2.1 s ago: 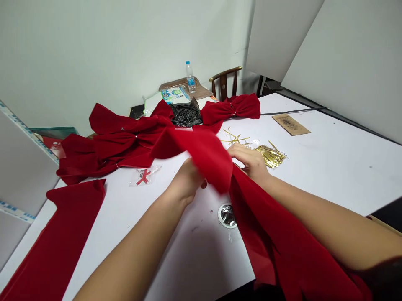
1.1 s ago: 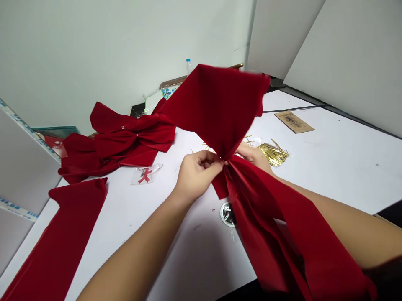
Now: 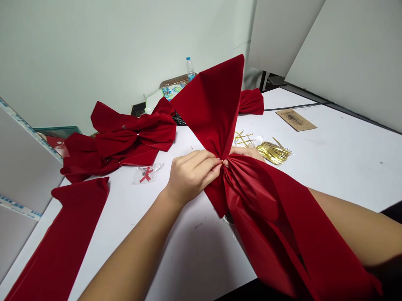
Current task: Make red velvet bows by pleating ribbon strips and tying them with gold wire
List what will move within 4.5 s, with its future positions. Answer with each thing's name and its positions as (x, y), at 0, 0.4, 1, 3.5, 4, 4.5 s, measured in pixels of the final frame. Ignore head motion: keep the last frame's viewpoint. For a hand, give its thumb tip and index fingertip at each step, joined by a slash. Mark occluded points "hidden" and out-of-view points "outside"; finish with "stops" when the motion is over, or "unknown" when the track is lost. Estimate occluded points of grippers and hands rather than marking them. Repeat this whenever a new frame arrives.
left hand: (219, 165)/(221, 165) (220, 164)/(221, 168) (216, 158)/(219, 157) (216, 159)/(218, 156) (217, 165)/(225, 163) (219, 169)/(221, 168)

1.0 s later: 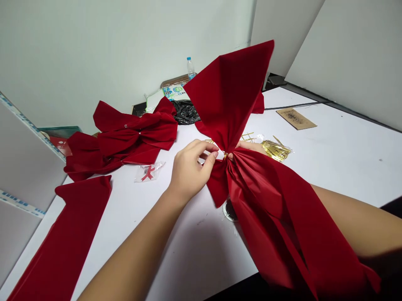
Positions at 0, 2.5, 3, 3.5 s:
gold wire twist tie: (223, 154) (224, 153) (224, 158) (223, 163)
left hand: (218, 154)/(221, 154) (217, 156)/(220, 154) (219, 162)/(226, 160) (220, 166)/(223, 165)

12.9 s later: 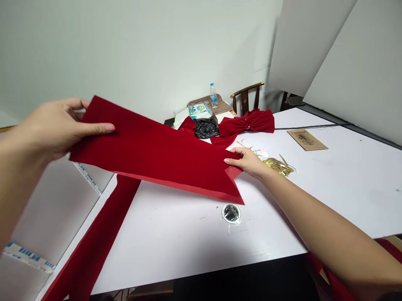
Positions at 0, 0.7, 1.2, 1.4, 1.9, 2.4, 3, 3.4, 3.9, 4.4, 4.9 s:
red velvet ribbon strip with notched ends: (157, 155) (197, 171) (195, 170) (196, 169) (195, 171) (196, 172) (194, 172) (193, 172) (194, 173) (185, 167) (201, 186)
right hand: (224, 161)/(225, 158) (241, 148)/(253, 130) (244, 146)/(258, 142) (246, 143)/(260, 138) (246, 143)/(253, 144) (245, 145)/(252, 146) (247, 145)/(252, 146) (245, 146)/(251, 147) (245, 146)/(250, 146) (254, 129)/(261, 109) (195, 146)/(193, 149)

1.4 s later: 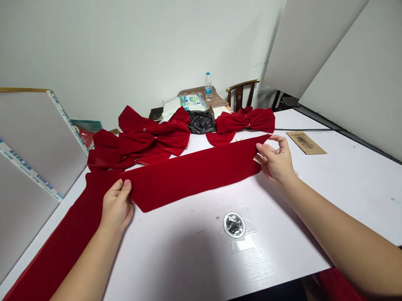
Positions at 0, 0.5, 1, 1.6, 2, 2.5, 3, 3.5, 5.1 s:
red velvet ribbon strip with notched ends: (193, 173) (192, 176) (192, 177) (190, 176) (188, 177) (189, 177) (184, 176) (220, 218) hidden
left hand: (132, 179)/(132, 180) (137, 179)/(132, 180) (140, 178)/(134, 181) (136, 178)/(130, 181) (136, 178)/(130, 180) (131, 179)/(127, 181) (125, 154)/(124, 156) (200, 161)/(200, 173) unknown
right hand: (256, 145)/(269, 140) (254, 145)/(261, 146) (251, 147)/(258, 147) (252, 147)/(257, 147) (250, 147)/(256, 149) (250, 148)/(256, 148) (279, 129)/(290, 104) (213, 152)/(209, 157) unknown

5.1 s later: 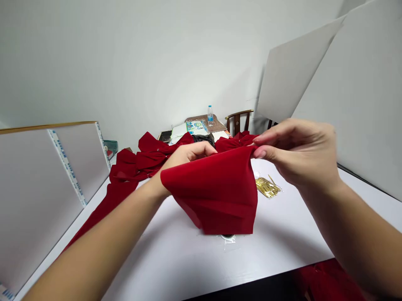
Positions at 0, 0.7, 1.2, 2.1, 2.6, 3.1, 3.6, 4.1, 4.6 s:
red velvet ribbon strip with notched ends: (217, 186) (221, 195) (218, 207) (214, 203) (213, 203) (213, 201) stops
right hand: (249, 152)/(257, 142) (274, 184)/(292, 190) (286, 174)/(292, 172) (225, 221)/(224, 213) (221, 219)/(223, 212) (222, 216)/(225, 211) (226, 210)/(228, 212) stops

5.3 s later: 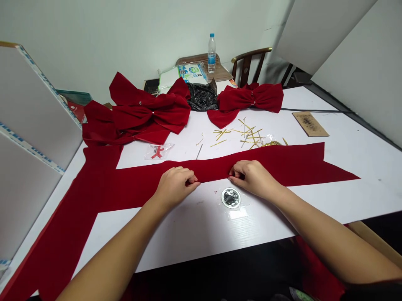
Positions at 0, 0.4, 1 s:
right hand: (233, 177)/(240, 180) (230, 176)/(231, 179) (231, 176)/(231, 180)

